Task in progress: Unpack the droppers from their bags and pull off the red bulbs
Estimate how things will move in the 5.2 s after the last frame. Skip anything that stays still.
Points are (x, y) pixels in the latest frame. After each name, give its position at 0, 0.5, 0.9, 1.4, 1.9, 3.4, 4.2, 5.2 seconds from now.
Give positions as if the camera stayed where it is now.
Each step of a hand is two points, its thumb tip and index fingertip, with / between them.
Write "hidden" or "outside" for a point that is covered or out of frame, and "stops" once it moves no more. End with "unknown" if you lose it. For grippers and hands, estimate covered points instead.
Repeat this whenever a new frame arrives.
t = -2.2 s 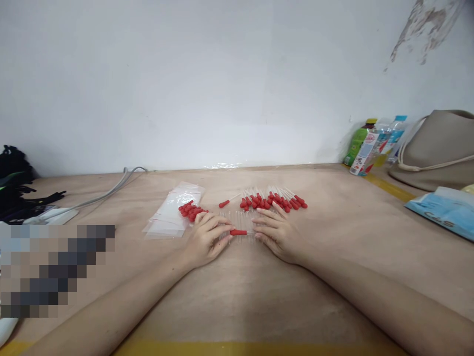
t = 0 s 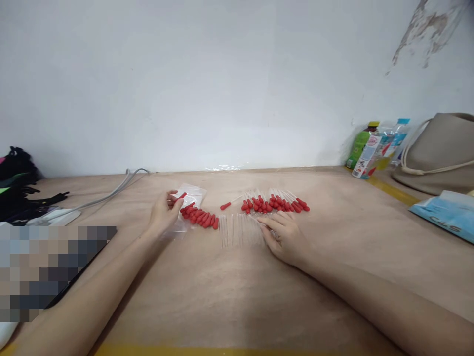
red rubber bulb: (181, 197) (189, 203) hidden hidden hidden hidden hidden hidden
clear glass dropper tube: (257, 222) (232, 222) hidden hidden hidden hidden hidden hidden
red rubber bulb: (226, 206) (226, 206) (226, 206) (223, 199) (237, 233) (245, 242) (237, 239) (180, 192)
clear glass dropper tube: (238, 199) (238, 199) (238, 199) (245, 215) (255, 234) (251, 242) (262, 239) (232, 223)
left hand: (183, 199)/(178, 191) (187, 199)/(187, 198) (225, 204)/(222, 205) (223, 199)/(219, 202) (237, 237)/(237, 235) (246, 244)/(249, 243) (237, 244)/(241, 244) (185, 190)/(186, 197)
right hand: (265, 227)/(257, 220) (233, 226)/(237, 229) (244, 229)/(245, 222) (273, 227)/(269, 226) (259, 241)/(253, 221) (257, 247)/(249, 244) (277, 243)/(265, 237) (226, 237)/(234, 233)

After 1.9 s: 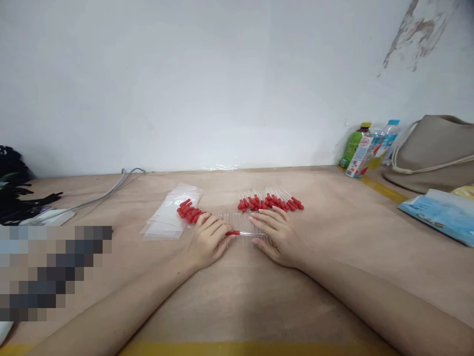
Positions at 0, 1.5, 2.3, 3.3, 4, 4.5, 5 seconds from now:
red rubber bulb: (233, 232) (240, 240) (232, 238) (177, 192) hidden hidden hidden
clear glass dropper tube: (250, 233) (246, 241) (257, 238) (228, 222) hidden hidden hidden
red rubber bulb: hidden hidden hidden hidden (243, 203) (231, 201) (232, 227)
clear glass dropper tube: hidden hidden hidden hidden hidden (241, 195) (248, 227)
left hand: (233, 236)/(233, 235) (241, 243)/(245, 242) (233, 243)/(237, 243) (181, 190)/(183, 197) (248, 207)/(238, 205) (236, 199)/(232, 207) (229, 232)/(228, 230)
right hand: (255, 239)/(248, 220) (253, 246)/(244, 243) (272, 241)/(261, 236) (222, 237)/(231, 232) (278, 224)/(277, 228) (277, 225)/(276, 229) (252, 237)/(247, 216)

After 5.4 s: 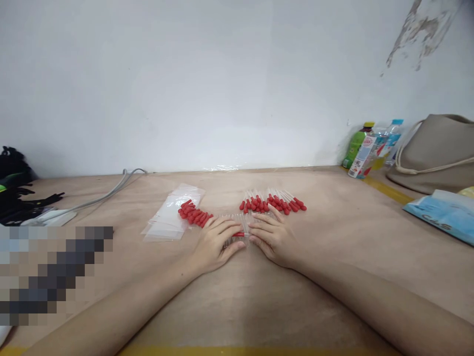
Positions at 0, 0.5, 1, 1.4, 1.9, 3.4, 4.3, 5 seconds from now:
red rubber bulb: (238, 234) (241, 237) (243, 243) (241, 246) (200, 198) hidden hidden hidden
clear glass dropper tube: (248, 234) (247, 237) (249, 244) (251, 246) (260, 219) hidden hidden hidden
red rubber bulb: hidden hidden hidden hidden hidden (243, 205) (237, 226) (246, 236)
clear glass dropper tube: hidden hidden hidden hidden hidden hidden (256, 226) (254, 236)
left hand: (243, 243)/(244, 230) (246, 241)/(246, 237) (243, 245)/(245, 245) (238, 245)/(242, 246) (198, 203)/(203, 196) (246, 205)/(237, 210) (231, 231)/(233, 227) (250, 238)/(251, 235)
right hand: (253, 237)/(248, 235) (252, 242)/(245, 236) (255, 247)/(250, 245) (265, 248)/(252, 243) (269, 223)/(261, 216) (274, 227)/(278, 237) (266, 234)/(261, 213) (260, 240)/(252, 231)

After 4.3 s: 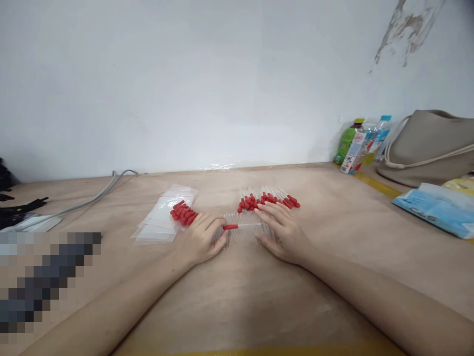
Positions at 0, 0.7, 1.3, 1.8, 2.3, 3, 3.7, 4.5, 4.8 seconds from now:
red rubber bulb: (230, 226) (240, 236) (241, 241) (238, 245) (184, 195) (169, 200) hidden hidden hidden
clear glass dropper tube: (250, 225) (248, 236) (247, 241) (249, 245) (265, 210) (263, 219) hidden hidden hidden
red rubber bulb: hidden hidden hidden hidden hidden hidden (248, 198) (230, 219) (236, 229)
clear glass dropper tube: hidden hidden hidden hidden hidden hidden hidden (250, 211) (251, 227)
left hand: (224, 231)/(227, 227) (244, 238)/(245, 234) (242, 243)/(245, 240) (240, 247)/(243, 245) (184, 197)/(188, 194) (176, 195)/(174, 198) (253, 199)/(243, 202) (226, 224)/(225, 222) (232, 234)/(231, 230)
right hand: (260, 234)/(255, 212) (254, 239)/(246, 231) (255, 244)/(249, 244) (258, 247)/(249, 245) (273, 217)/(266, 210) (268, 222)/(262, 220) (265, 220)/(265, 220) (262, 226)/(262, 200) (258, 236)/(251, 220)

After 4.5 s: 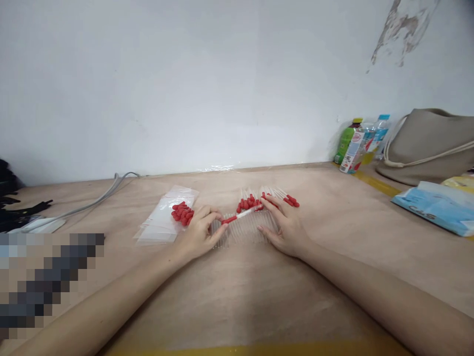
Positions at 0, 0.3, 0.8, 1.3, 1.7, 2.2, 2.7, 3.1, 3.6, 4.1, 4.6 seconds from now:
red rubber bulb: (229, 220) (235, 229) (240, 232) (237, 232) (239, 235) (241, 238) (240, 244) (239, 247) (197, 199) (186, 212) (182, 211)
clear glass dropper tube: (249, 211) (250, 227) (250, 235) (249, 233) (248, 235) (247, 239) (247, 244) (248, 248) (262, 214) (258, 220) hidden
left hand: (225, 224)/(225, 222) (231, 233)/(230, 230) (234, 232)/(236, 231) (236, 234)/(238, 229) (242, 238)/(244, 234) (242, 242)/(246, 239) (240, 245)/(244, 246) (240, 249)/(244, 250) (196, 204)/(202, 198) (198, 212)/(193, 213) (195, 207)/(192, 211)
right hand: (261, 226)/(261, 200) (257, 236)/(250, 220) (252, 236)/(250, 234) (252, 238)/(247, 231) (250, 240)/(243, 230) (253, 244)/(243, 241) (255, 248)/(246, 244) (258, 251)/(248, 246) (268, 219)/(262, 213) (261, 223)/(259, 224) (250, 240)/(252, 226)

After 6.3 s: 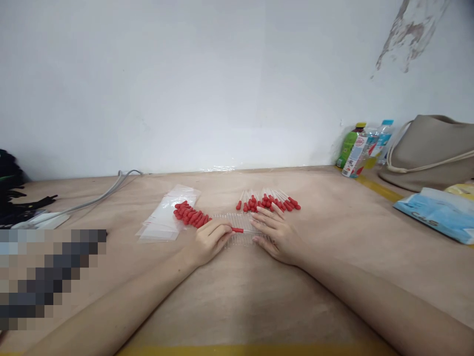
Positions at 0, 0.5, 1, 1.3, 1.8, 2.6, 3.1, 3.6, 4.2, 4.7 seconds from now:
red rubber bulb: (237, 229) (241, 235) (244, 238) (242, 241) (243, 247) (174, 203) (180, 194) hidden hidden hidden
clear glass dropper tube: (252, 232) (249, 236) (249, 239) (249, 242) (252, 247) (274, 213) (274, 223) hidden hidden hidden
glass dropper with red bulb: (241, 202) (241, 202) (241, 202) (241, 202) (241, 202) (241, 202) (241, 202) (239, 201) (236, 198) (234, 216)
left hand: (231, 234)/(234, 234) (244, 239)/(245, 234) (244, 241)/(246, 238) (243, 243)/(246, 241) (244, 250)/(246, 248) (178, 198)/(178, 202) (184, 188)/(184, 188) (243, 200)/(235, 206) (229, 206)/(227, 207) (226, 225)/(223, 225)
right hand: (255, 238)/(248, 225) (253, 239)/(247, 229) (254, 240)/(248, 240) (256, 242)/(249, 241) (264, 248)/(253, 244) (279, 217)/(274, 214) (278, 220)/(271, 217) (268, 226)/(268, 224) (285, 218)/(280, 215) (288, 219)/(290, 223)

